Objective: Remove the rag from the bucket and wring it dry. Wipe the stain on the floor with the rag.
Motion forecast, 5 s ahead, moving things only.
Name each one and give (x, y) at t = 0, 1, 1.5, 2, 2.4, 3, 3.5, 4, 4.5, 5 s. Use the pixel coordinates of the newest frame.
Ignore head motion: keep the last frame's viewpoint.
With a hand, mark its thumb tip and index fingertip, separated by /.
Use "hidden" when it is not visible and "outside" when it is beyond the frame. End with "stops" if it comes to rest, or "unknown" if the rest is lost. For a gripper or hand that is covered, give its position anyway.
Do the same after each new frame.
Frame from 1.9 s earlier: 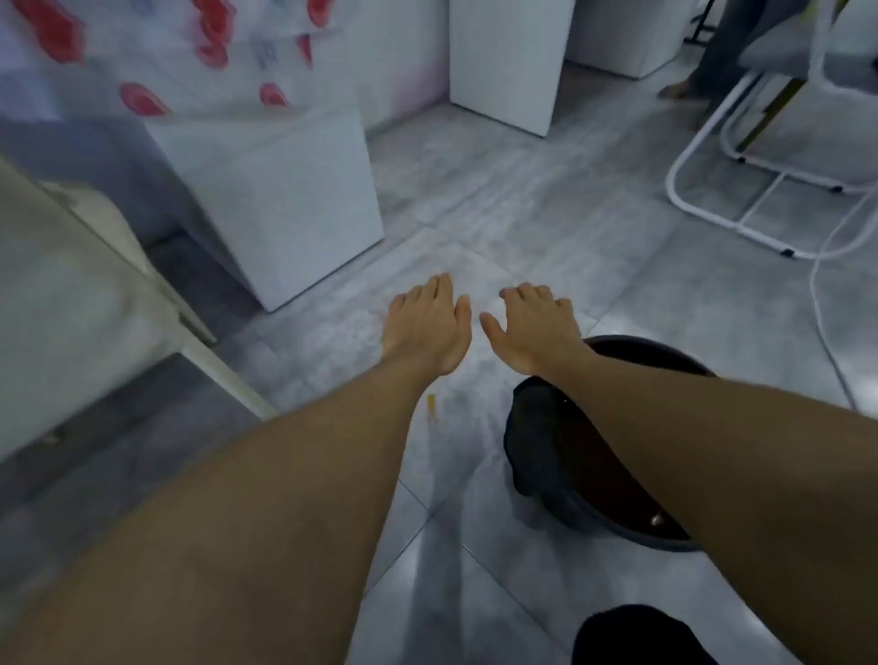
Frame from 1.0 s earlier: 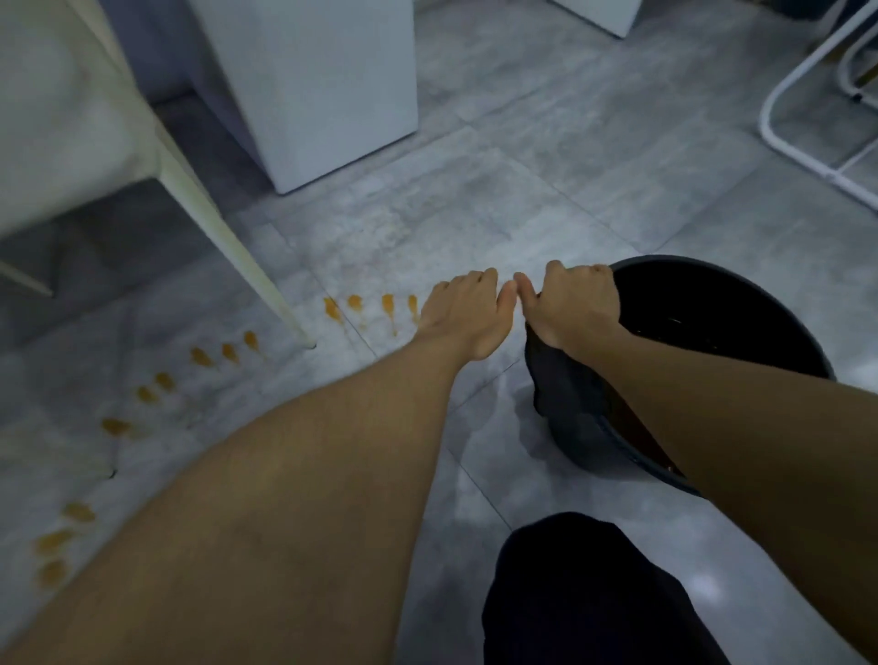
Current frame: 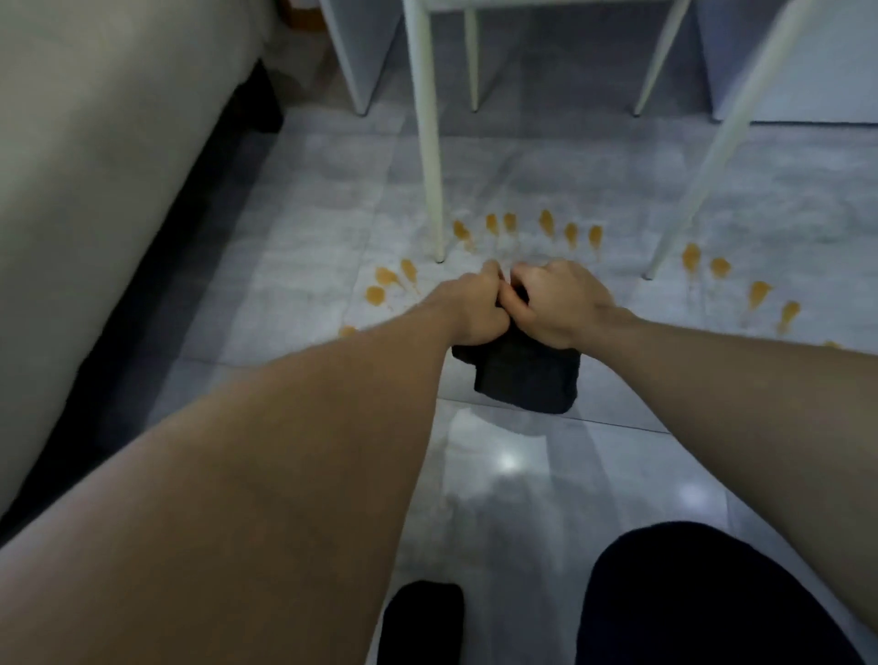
dark rag with hanging loop: (521, 357) (448, 366) (420, 354) (407, 329) (377, 315) (392, 323) (383, 314) (385, 307) (431, 335) (478, 327)
left hand: (496, 312)/(497, 292) (391, 335)/(368, 308) (347, 339)/(319, 324) (341, 335)/(316, 318) (341, 332)/(319, 317) (344, 335)/(317, 317) (336, 337)/(320, 317) (341, 335)/(332, 315) (360, 334)/(349, 316) (437, 283)/(425, 261)
right hand: (498, 281)/(525, 298) (429, 333)/(472, 316) (394, 353)/(425, 307) (381, 325)/(419, 293) (352, 325)/(359, 291) (366, 337)/(376, 301) (362, 329)/(375, 291) (363, 322)/(375, 283) (409, 344)/(417, 303) (462, 324)/(472, 301)

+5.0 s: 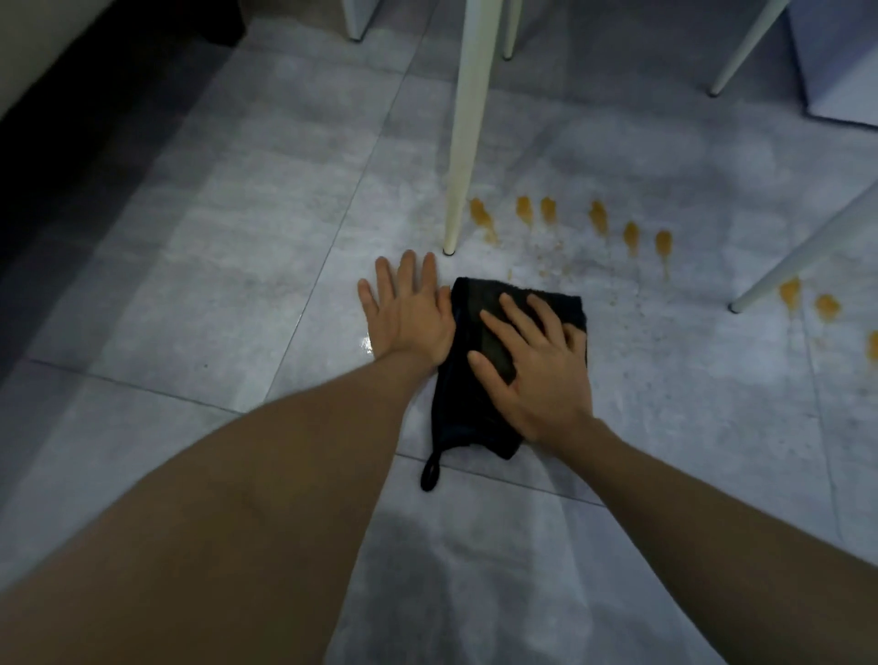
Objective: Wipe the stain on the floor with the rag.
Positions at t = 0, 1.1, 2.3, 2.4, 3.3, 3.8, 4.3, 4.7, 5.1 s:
dark rag with hanging loop: (508, 363) (515, 247) (610, 334) (651, 344) (645, 258) (634, 257) (574, 248) (538, 255) (551, 324)
left hand: (441, 285)/(426, 251) (442, 270)/(429, 230) (457, 280)/(451, 273) (488, 304)/(489, 283) (526, 264)/(518, 226) (521, 263)/(506, 224) (442, 307)/(424, 300) (443, 305)/(427, 266) (442, 305)/(432, 260)
right hand: (479, 352)/(491, 317) (471, 241)/(474, 216) (558, 319)/(575, 284) (594, 325)/(617, 293) (595, 238)/(620, 209) (581, 239)/(606, 209) (522, 233)/(544, 202) (496, 254)/(496, 223) (504, 324)/(505, 289)

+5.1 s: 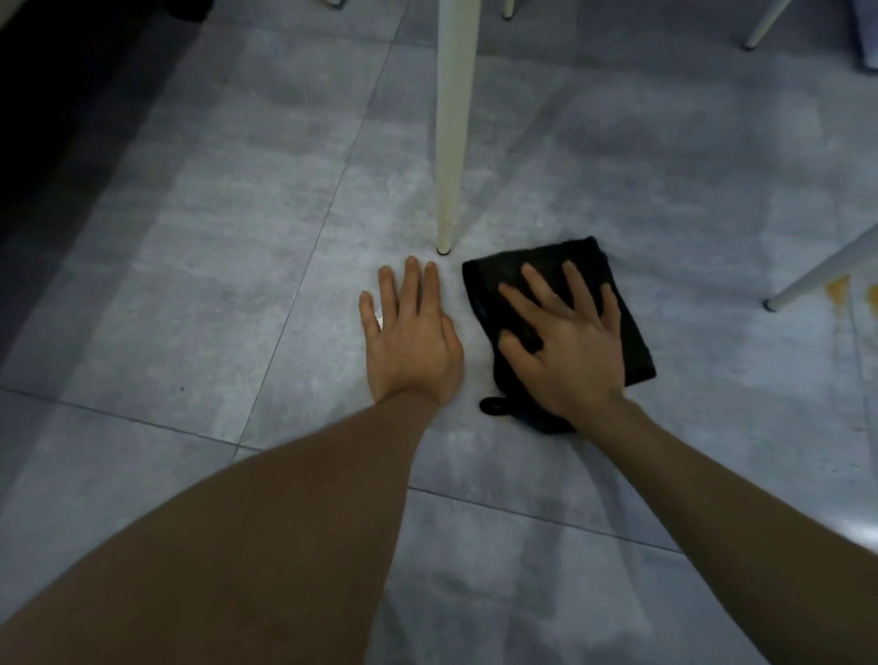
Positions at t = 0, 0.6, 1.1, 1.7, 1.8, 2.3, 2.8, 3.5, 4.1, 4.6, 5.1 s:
dark rag with hanging loop: (558, 332) (633, 346) (723, 391) (806, 416) (817, 463) outside outside outside outside outside outside
left hand: (436, 313)/(424, 261) (512, 362)/(514, 308) (543, 365)/(545, 315) (708, 370)/(706, 312) (747, 378)/(740, 315) (774, 372)/(762, 312) (771, 373)/(763, 311) (766, 372)/(763, 313) (767, 369)/(761, 314) outside outside
right hand: (505, 333)/(507, 291) (572, 332)/(588, 288) (657, 368)/(677, 320) (738, 382)/(766, 337) (758, 428)/(784, 380) (849, 441)/(874, 396) (839, 367)/(858, 325) (822, 293)/(849, 260) (849, 407)/outside outside outside

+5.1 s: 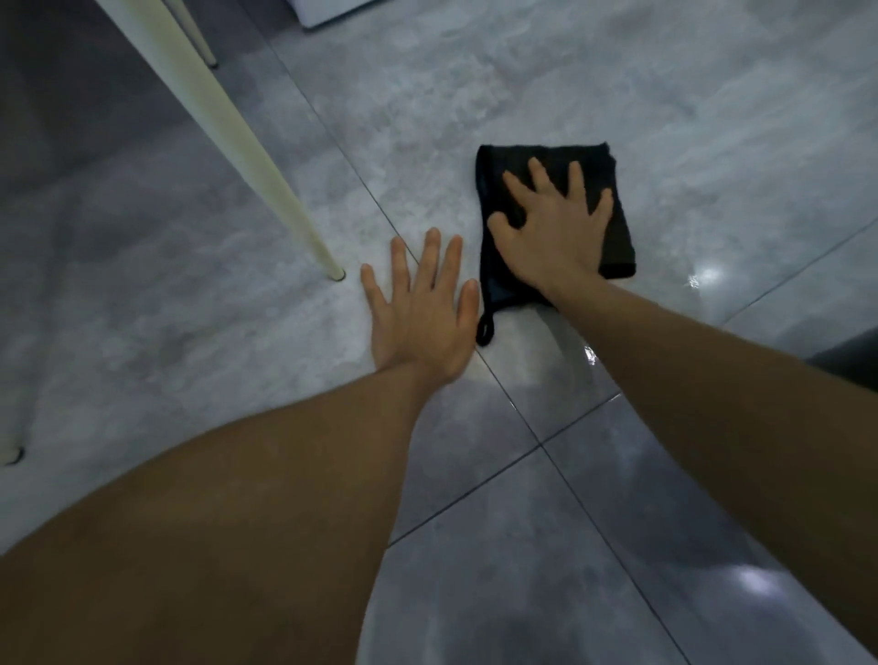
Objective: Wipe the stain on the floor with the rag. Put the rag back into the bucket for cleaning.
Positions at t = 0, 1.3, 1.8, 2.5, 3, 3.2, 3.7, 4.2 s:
dark rag with hanging loop: (553, 222) (597, 277) (495, 323) (284, 456) (297, 498) (305, 519) (437, 493) outside
left hand: (468, 281)/(450, 234) (431, 294)/(429, 277) (324, 398)/(298, 349) (177, 499)/(161, 446) (231, 467)/(187, 458) (244, 466)/(214, 460) (377, 387)/(382, 381) unknown
right hand: (493, 219)/(508, 180) (535, 268)/(552, 223) (424, 330)/(438, 275) (216, 497)/(215, 427) (233, 425)/(259, 383) (258, 425)/(297, 409) (424, 378)/(461, 382) unknown

